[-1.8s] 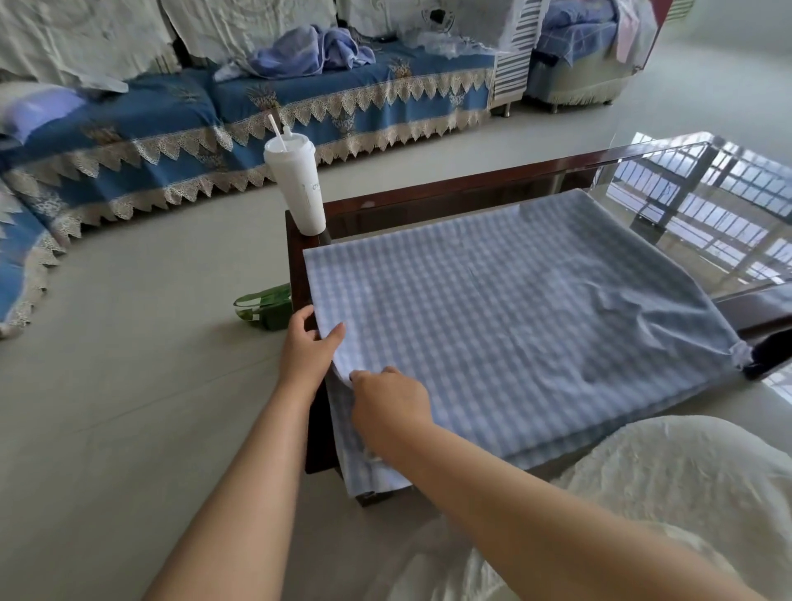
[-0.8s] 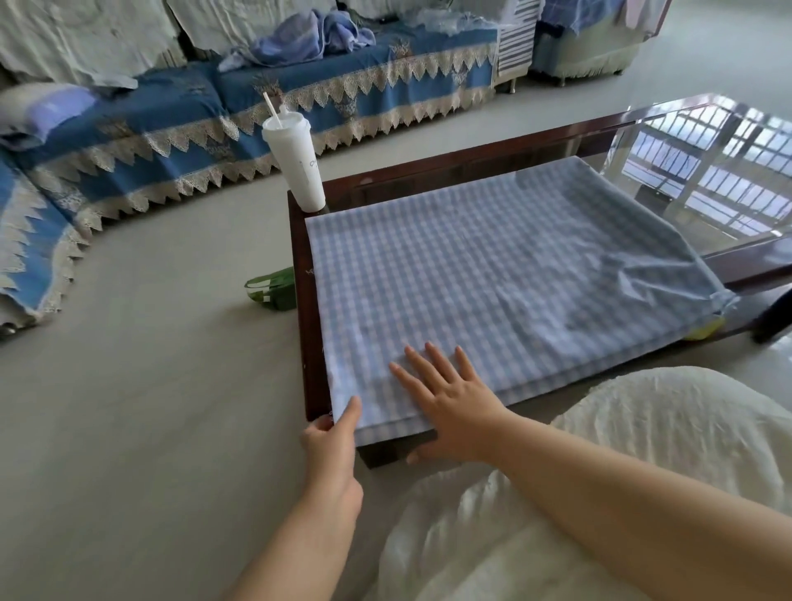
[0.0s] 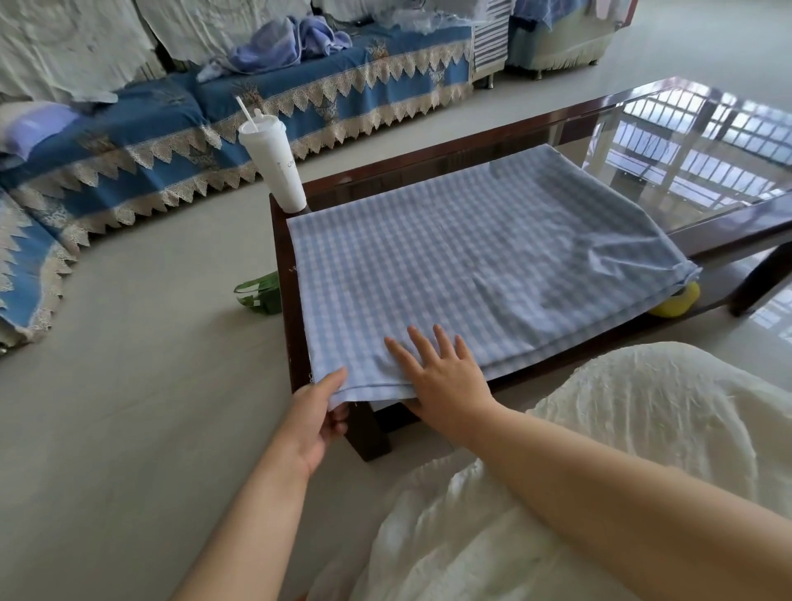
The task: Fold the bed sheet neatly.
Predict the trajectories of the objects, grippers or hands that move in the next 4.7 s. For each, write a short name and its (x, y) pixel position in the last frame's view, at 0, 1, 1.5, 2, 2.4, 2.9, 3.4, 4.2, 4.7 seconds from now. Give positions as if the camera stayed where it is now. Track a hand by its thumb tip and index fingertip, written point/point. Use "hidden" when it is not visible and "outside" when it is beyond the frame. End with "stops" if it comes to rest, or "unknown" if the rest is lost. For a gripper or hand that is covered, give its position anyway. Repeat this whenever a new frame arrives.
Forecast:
blue checked bed sheet: (470, 266) (461, 268) (452, 263) (468, 257) (467, 262) (471, 262) (469, 263) (463, 265) (460, 260)
left hand: (349, 374)/(350, 380) (402, 253)/(391, 223) (528, 257)/(534, 246) (530, 256)/(534, 246) (528, 258)/(534, 246) (529, 256)/(534, 246) (529, 257)/(535, 245) (565, 284)/(567, 270) (554, 294)/(554, 275)
right hand: (402, 397)/(390, 333) (662, 240)/(652, 226) (681, 279)/(680, 260) (705, 207)/(720, 209) (686, 267)/(711, 250) (738, 267)/(722, 261) (697, 256)/(695, 262) (699, 246)/(691, 260) (668, 231)/(675, 231)

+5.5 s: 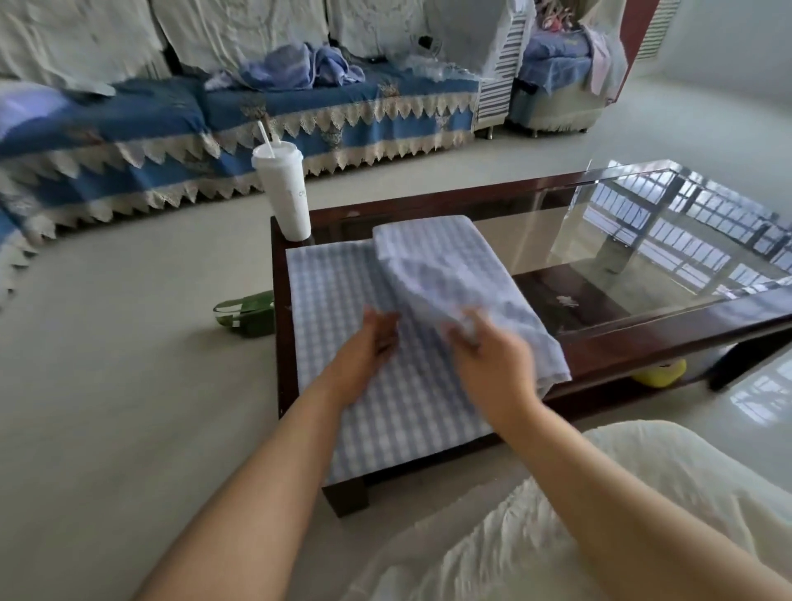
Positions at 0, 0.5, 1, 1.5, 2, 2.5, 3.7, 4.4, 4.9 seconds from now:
blue checked bed sheet: (415, 335) (469, 326) (472, 329) (422, 319) (389, 359) (481, 347) (513, 340) (509, 329) (531, 323)
left hand: (380, 305)/(407, 316) (528, 369)/(526, 344) (563, 431)/(574, 398) (443, 313)/(457, 324) (320, 325)/(335, 330) (446, 312)/(438, 286) (434, 244)/(413, 245) (406, 255)/(441, 257) (419, 282)/(439, 265)
right hand: (452, 330)/(450, 318) (618, 345)/(584, 362) (691, 346)/(642, 342) (441, 279)/(426, 269) (414, 353)/(395, 358) (704, 320)/(665, 318) (612, 413)/(602, 401) (627, 412)/(635, 388) (684, 386)/(668, 380)

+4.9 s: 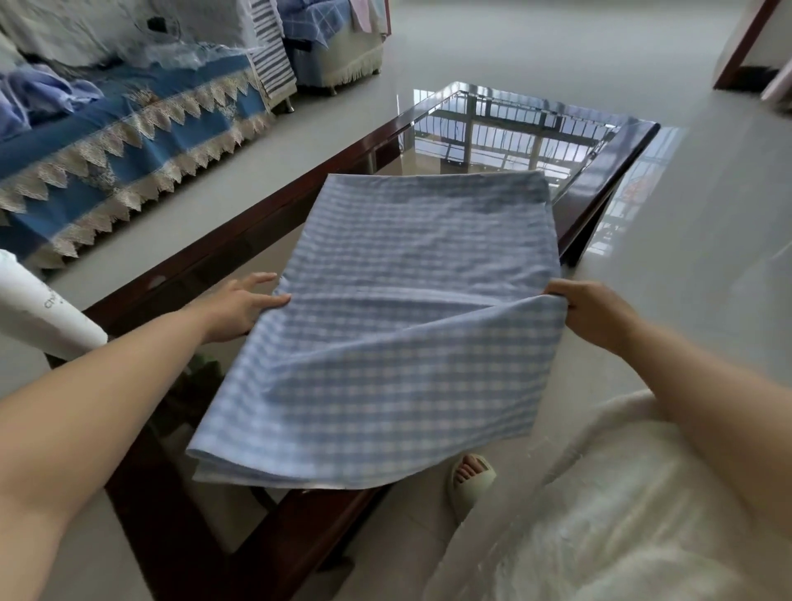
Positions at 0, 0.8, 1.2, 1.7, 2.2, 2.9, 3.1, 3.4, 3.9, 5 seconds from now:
blue checked bed sheet: (408, 316) (435, 250) (417, 287) (410, 279) (413, 281) (393, 274) (363, 304) (331, 331) (318, 341) (305, 327)
left hand: (274, 329)/(288, 297) (304, 250)/(296, 270) (274, 279)/(260, 287) (270, 291)/(264, 294) (299, 241)/(276, 259) (272, 257)/(252, 258) (290, 240)/(271, 214) (333, 324)/(310, 293) (329, 332)/(313, 308) (228, 438)/(241, 406)
right hand: (558, 307)/(545, 312) (553, 268)/(547, 272) (532, 309)/(536, 309) (516, 273)/(510, 283) (524, 262)/(528, 275) (500, 281)/(520, 234) (417, 359)/(414, 348) (318, 458)/(319, 451) (439, 330)/(398, 320) (416, 329)/(422, 330)

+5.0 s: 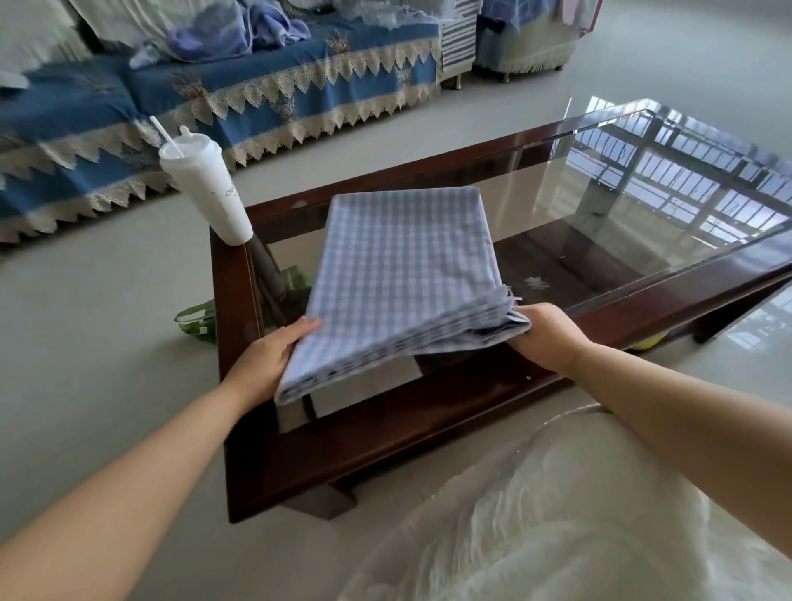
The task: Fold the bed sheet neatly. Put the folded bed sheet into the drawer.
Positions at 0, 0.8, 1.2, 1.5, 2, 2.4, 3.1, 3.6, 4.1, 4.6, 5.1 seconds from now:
blue checked bed sheet: (402, 285) (417, 288) (420, 287) (420, 287) (417, 289) (421, 286) (417, 278) (428, 292) (439, 300) (442, 303) (438, 310)
left hand: (310, 348)/(328, 327) (312, 305)/(312, 339) (368, 311)/(375, 283) (381, 316)/(379, 291) (363, 310)/(367, 285) (364, 310)/(366, 286) (344, 287)/(355, 291) (332, 351)/(349, 335) (339, 302)/(337, 302) (341, 277)/(330, 283) (439, 272)/(420, 264)
right hand: (499, 327)/(504, 332) (500, 294)/(516, 340) (501, 294)/(517, 328) (477, 300)/(491, 265) (501, 373)/(495, 292) (516, 349)/(499, 297) (491, 294)/(498, 301) (512, 282)/(520, 311) (516, 312)/(536, 295) (536, 278)/(549, 302) (459, 276)/(475, 261)

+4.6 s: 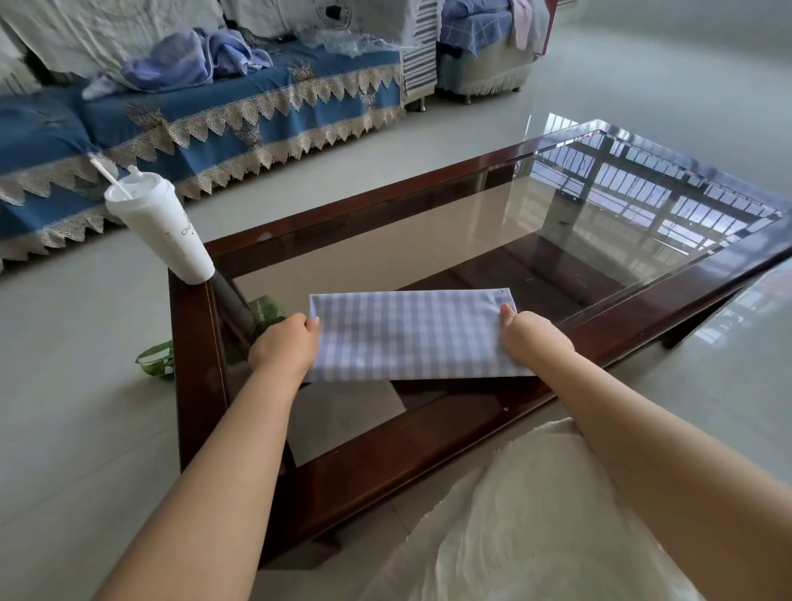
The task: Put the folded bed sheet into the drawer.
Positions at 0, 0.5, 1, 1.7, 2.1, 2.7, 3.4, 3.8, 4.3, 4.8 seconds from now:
blue checked bed sheet: (415, 335) (411, 341) (486, 383) outside outside outside outside outside outside outside
left hand: (308, 314)/(297, 320) (409, 303)/(390, 295) (507, 342)/(470, 319) outside outside outside outside outside outside outside
right hand: (507, 304)/(521, 326) (430, 307)/(446, 289) (510, 355)/(549, 367) outside outside outside outside outside outside outside

